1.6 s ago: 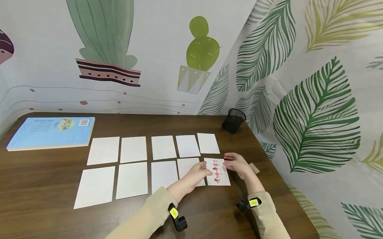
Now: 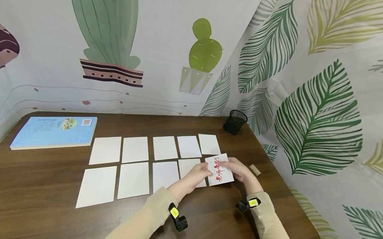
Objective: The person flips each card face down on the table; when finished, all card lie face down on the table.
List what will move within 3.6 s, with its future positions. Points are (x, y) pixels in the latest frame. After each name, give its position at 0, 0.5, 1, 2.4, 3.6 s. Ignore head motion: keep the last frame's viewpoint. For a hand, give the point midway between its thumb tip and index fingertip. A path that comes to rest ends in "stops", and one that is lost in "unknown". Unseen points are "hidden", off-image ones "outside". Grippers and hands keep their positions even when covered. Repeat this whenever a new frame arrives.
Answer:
white card with red writing on one side: (219, 169) (209, 157) (200, 153) (214, 166) (216, 170)
left hand: (211, 168) (210, 158) (205, 152) (205, 167) (207, 172)
right hand: (218, 164) (210, 151) (203, 144) (220, 161) (223, 167)

